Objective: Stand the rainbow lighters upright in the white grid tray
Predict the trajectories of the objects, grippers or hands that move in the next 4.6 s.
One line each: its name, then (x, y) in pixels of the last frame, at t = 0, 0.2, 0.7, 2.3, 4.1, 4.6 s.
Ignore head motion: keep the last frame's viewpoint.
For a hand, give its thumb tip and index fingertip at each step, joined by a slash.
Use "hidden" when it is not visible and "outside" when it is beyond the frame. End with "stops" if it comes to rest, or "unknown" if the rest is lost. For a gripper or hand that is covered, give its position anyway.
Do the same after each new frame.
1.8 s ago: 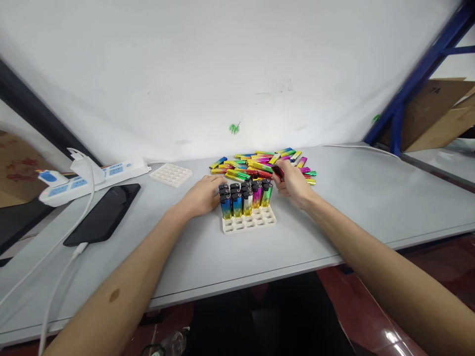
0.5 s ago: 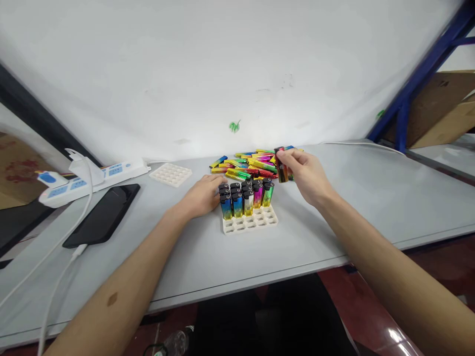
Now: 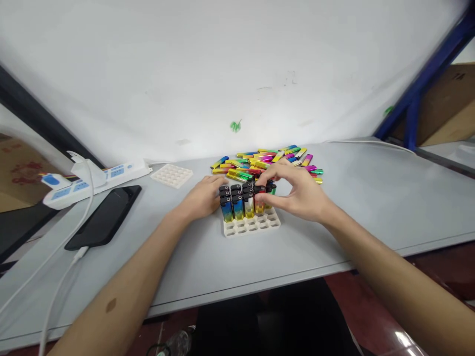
right hand: (257, 197)/(260, 188) (257, 199)/(260, 191) (268, 176)/(270, 181) (275, 167)/(283, 152) (285, 156)/(285, 180) (281, 160)/(281, 181)

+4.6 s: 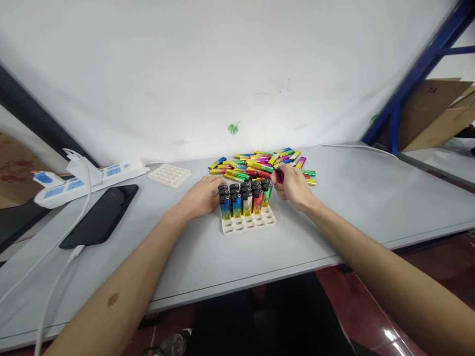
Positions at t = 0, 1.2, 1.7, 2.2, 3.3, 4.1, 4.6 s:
magenta and gold lighter: (280, 176) (280, 169) (274, 196) (270, 199) stops
green and gold lighter: hidden hidden hidden hidden (296, 182) (280, 175) (281, 175)
right hand: (277, 162)/(277, 180) (283, 151)/(283, 162) (273, 188)/(279, 181) (268, 194)/(275, 186) (303, 187)/(310, 187) (282, 171)/(286, 181) (283, 163)/(288, 183)

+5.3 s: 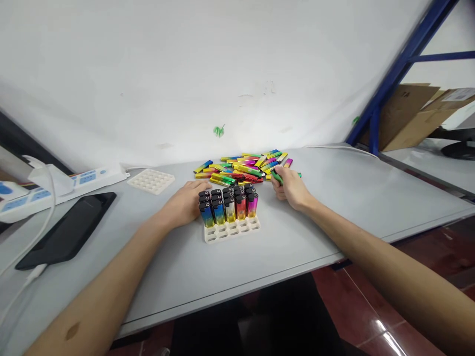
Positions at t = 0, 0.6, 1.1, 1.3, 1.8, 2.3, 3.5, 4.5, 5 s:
green and gold lighter: (277, 177) (274, 182) (220, 214) (211, 222) (208, 225) (208, 221) stops
red and gold lighter: hidden hidden hidden (258, 182) (258, 182) (258, 182) (276, 171) stops
right hand: (273, 166)/(282, 185) (268, 170)/(276, 178) (220, 210)/(220, 198) (208, 224)/(206, 214) (200, 226)/(200, 219) (266, 170)/(271, 175) (268, 165)/(270, 171) (275, 156)/(281, 179) (273, 158)/(277, 180)

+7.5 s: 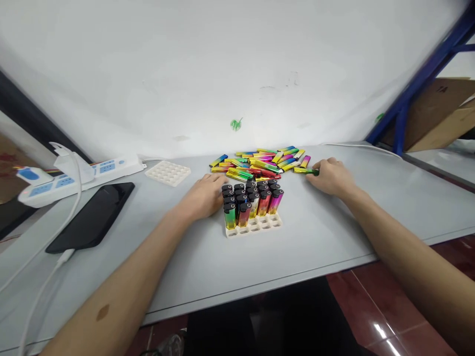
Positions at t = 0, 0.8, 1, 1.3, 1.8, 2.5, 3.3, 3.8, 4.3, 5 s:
green and gold lighter: (306, 171) (296, 175) (297, 174) (296, 169) (301, 173) (302, 175) (298, 172) (287, 178) (282, 188) (253, 211)
right hand: (308, 177)/(313, 171) (305, 180)/(303, 174) (306, 181)/(304, 176) (299, 167)/(301, 169) (296, 160)/(293, 172) (300, 162)/(308, 180) (300, 158)/(298, 178) (290, 167)/(301, 177) (291, 185)/(299, 168) (258, 211)/(262, 206)

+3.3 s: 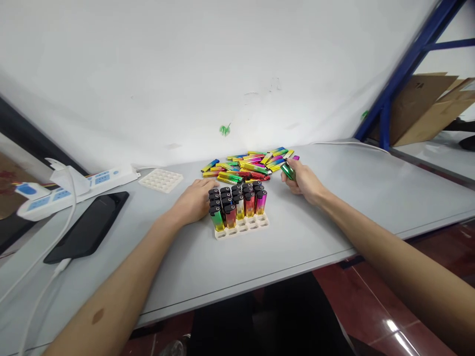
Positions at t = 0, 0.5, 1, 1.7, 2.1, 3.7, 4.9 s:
green and gold lighter: (288, 172) (277, 178) (267, 188) (243, 212) stops
magenta and gold lighter: (295, 159) (295, 159) (295, 159) (295, 159) hidden (287, 168) (283, 169)
right hand: (286, 159)/(286, 178) (276, 167)/(287, 177) (267, 186)/(275, 169) (243, 212)/(248, 207) (276, 152)/(272, 154) (284, 153)/(293, 173) (281, 154)/(283, 177)

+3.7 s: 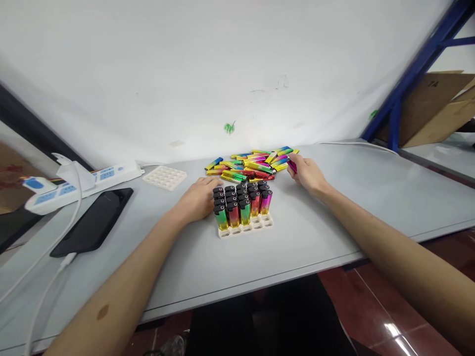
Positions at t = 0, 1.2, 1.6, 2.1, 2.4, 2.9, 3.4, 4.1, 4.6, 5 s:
magenta and gold lighter: (292, 167) (288, 168) (283, 173) (275, 195) (269, 200) (258, 209) stops
silver and gold lighter: hidden hidden hidden hidden hidden hidden hidden (294, 159) (309, 156) (298, 165)
right hand: (289, 153)/(298, 173) (287, 153)/(288, 177) (278, 159)/(288, 171) (273, 178)/(279, 179) (265, 199)/(272, 188) (253, 214)/(260, 200) (254, 214)/(258, 199) (300, 161)/(294, 157) (304, 160)/(307, 157) (295, 150)/(302, 172)

